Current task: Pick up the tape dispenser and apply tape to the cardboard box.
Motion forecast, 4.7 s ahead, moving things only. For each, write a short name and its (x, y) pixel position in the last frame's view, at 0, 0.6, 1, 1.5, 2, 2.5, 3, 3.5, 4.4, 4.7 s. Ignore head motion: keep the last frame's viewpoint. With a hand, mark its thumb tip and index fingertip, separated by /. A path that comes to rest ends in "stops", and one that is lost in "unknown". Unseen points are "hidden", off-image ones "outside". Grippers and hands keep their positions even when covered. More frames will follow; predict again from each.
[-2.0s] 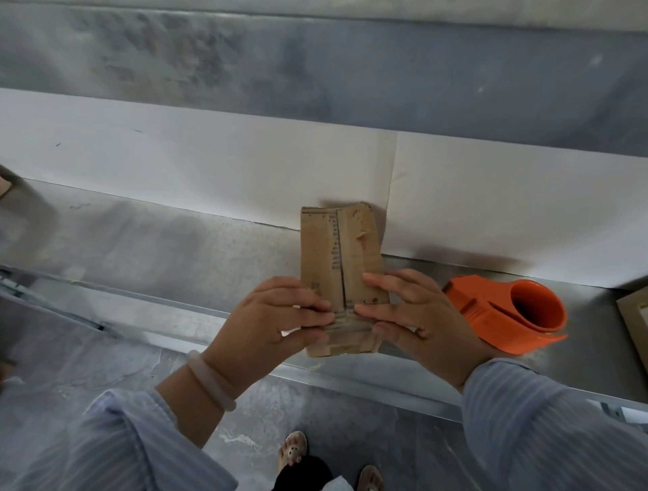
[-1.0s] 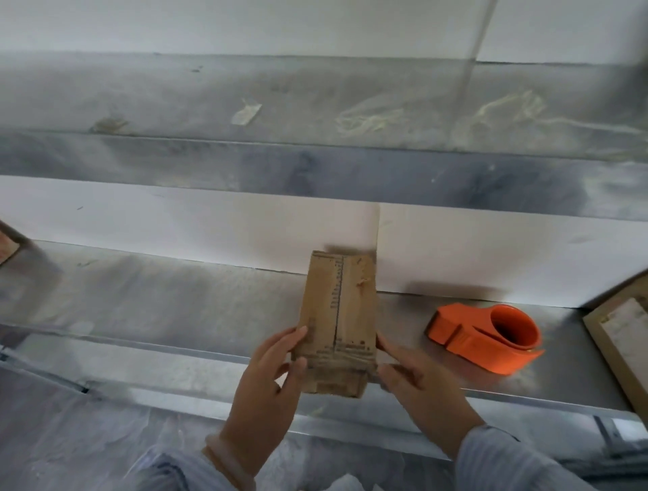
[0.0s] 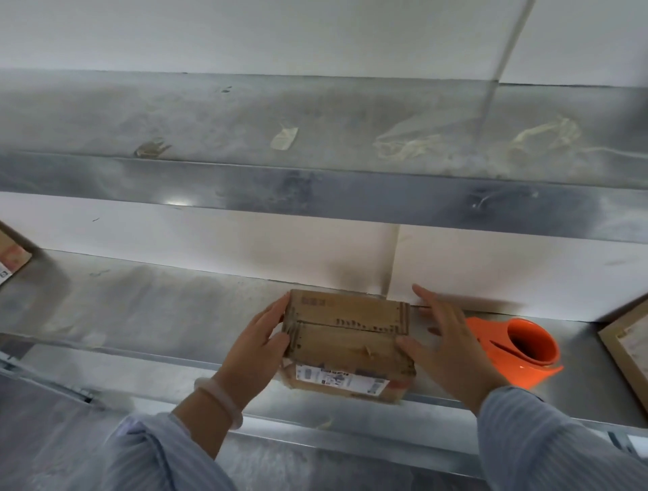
small taped cardboard box: (347, 344) (358, 324) (376, 326) (409, 324) (405, 352) stops
orange tape dispenser: (514, 350) (514, 350) (516, 345) (508, 348) (508, 341) (525, 351) (508, 345) (522, 341) (562, 366) (537, 374)
left hand: (284, 324)/(297, 290) (366, 387)/(331, 326) (337, 369)/(327, 319) (348, 370)/(320, 314) (342, 336)/(305, 291) (538, 428)/(491, 322) (505, 428)/(453, 302) (525, 413)/(454, 315) (442, 308)/(456, 308) (447, 287)/(446, 303)
right hand: (399, 341)/(407, 296) (361, 355)/(390, 340) (461, 349)/(481, 324) (503, 378)/(495, 323) (498, 366)/(514, 313) (526, 360)/(485, 331) (519, 355)/(472, 335) (563, 353)/(496, 306) (568, 416)/(546, 365) (532, 418)/(523, 376)

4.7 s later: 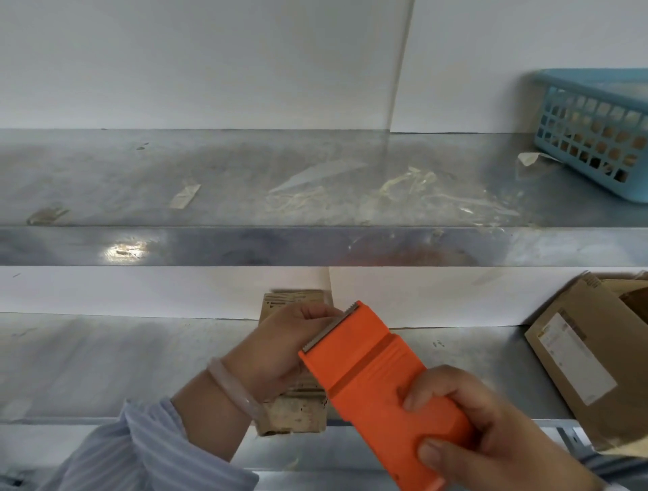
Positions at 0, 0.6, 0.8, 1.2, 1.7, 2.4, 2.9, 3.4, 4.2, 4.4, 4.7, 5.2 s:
small taped cardboard box: (294, 390) (294, 390) (294, 390) (294, 390) (294, 390) (294, 390) (294, 390) (294, 390) (303, 361) stops
orange tape dispenser: (385, 393) (383, 390) (387, 396) (382, 430) hidden hidden hidden hidden (406, 405) (409, 406) (415, 413) (404, 434)
left hand: (354, 315)/(358, 330) (331, 306)/(341, 317) (308, 307)/(318, 315) (239, 364)/(246, 364) unknown
right hand: (417, 430)/(412, 392) (402, 414)/(396, 387) (408, 417)/(398, 392) (411, 439)/(395, 419) unknown

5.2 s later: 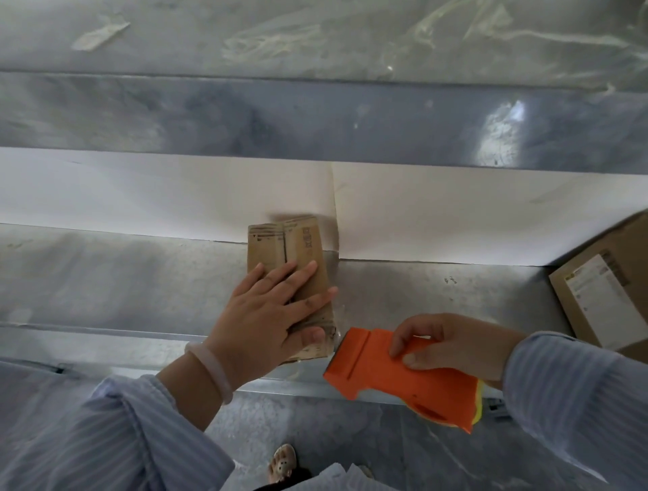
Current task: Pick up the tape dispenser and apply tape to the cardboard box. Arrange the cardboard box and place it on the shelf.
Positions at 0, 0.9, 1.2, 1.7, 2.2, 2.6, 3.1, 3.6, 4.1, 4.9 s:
orange tape dispenser: (405, 377) (392, 394) (423, 483) (445, 315) (450, 300) (442, 307) (450, 302) stops
left hand: (322, 323)/(328, 290) (322, 322)/(331, 287) (323, 317)/(332, 283) (319, 317)/(331, 280) (320, 318)/(329, 281) (320, 317)/(329, 279) (321, 322)/(329, 276) (256, 271)/(253, 239) (241, 318)/(259, 324) (285, 321)/(284, 311)
right hand: (388, 361)/(382, 352) (371, 371)/(371, 369) (411, 439)/(401, 430) (443, 326)/(436, 319) (473, 285)/(450, 278) (464, 291)/(444, 290) (489, 291)/(475, 310) (367, 296)/(358, 297) (335, 306)/(328, 314) (305, 324)/(300, 310)

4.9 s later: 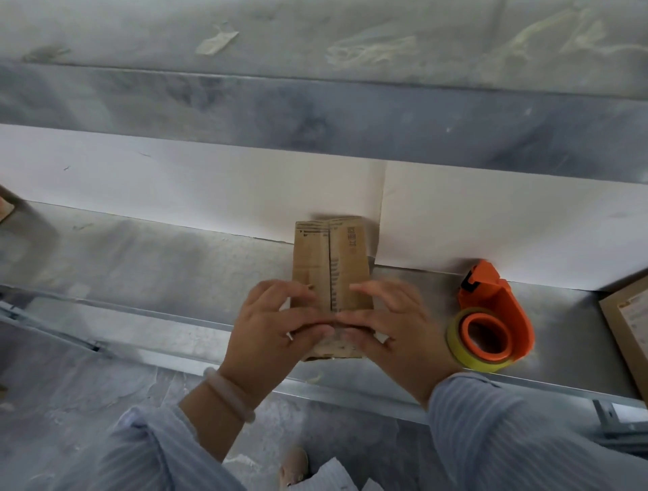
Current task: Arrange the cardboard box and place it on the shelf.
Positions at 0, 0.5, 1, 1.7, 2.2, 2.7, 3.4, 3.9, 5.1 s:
left hand: (328, 319)/(326, 309) (308, 328)/(319, 310) (326, 308)/(296, 281) (328, 321)/(311, 271) (304, 329)/(320, 307) (302, 320)/(302, 276) (316, 301)/(314, 280) (323, 317)/(298, 268) (270, 274)/(269, 250)
right hand: (347, 324)/(341, 310) (371, 320)/(359, 298) (364, 306)/(370, 282) (353, 317)/(374, 269) (367, 320)/(348, 291) (367, 319)/(377, 275) (353, 303)/(340, 295) (346, 316)/(358, 280) (401, 258)/(397, 242)

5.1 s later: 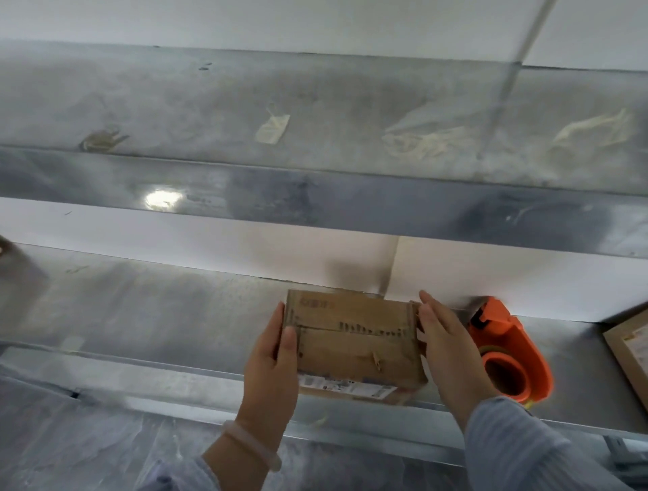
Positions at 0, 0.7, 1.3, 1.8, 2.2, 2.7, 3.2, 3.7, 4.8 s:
small taped cardboard box: (352, 344) (349, 348) (351, 341) (330, 335) (244, 339) (47, 352) (30, 293) (16, 305) (26, 256)
left hand: (288, 325)/(287, 298) (314, 310)/(304, 289) (284, 307)/(307, 313) (319, 378)/(265, 302) (186, 451)/(133, 339) outside outside outside outside
right hand: (419, 303)/(412, 285) (383, 319)/(398, 293) (400, 318)/(401, 313) (381, 318)/(373, 309) (263, 322)/(258, 318) outside outside outside outside

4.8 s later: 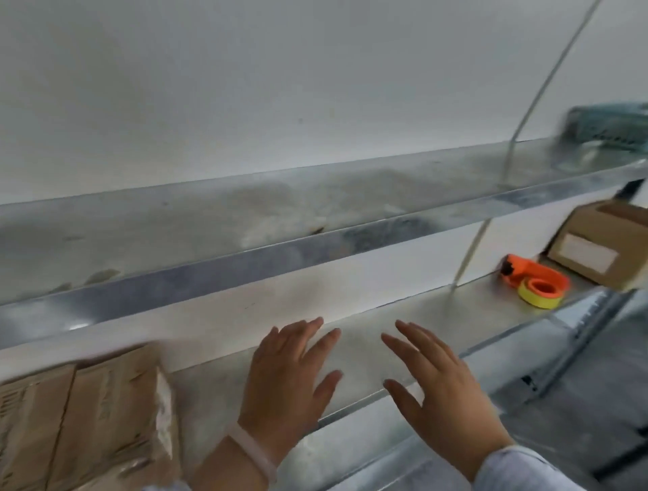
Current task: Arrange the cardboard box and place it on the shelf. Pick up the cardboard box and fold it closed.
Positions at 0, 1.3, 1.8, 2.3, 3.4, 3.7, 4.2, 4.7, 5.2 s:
open-flap cardboard box with white label: (602, 243) (602, 243) (602, 243) (608, 246) (497, 281) (482, 297) (490, 298) (487, 302) (488, 305)
left hand: (337, 369)/(334, 334) outside outside/(643, 220) outside (558, 257)/(515, 248) (519, 288)/(488, 272) (536, 281)/(507, 279) (506, 284)/(494, 282) (508, 285)/(488, 273)
right hand: (384, 381)/(383, 336) outside outside outside (557, 222)/(545, 213) (547, 243)/(535, 245) (551, 281)/(524, 261) (542, 275)/(535, 260) (541, 275)/(527, 252)

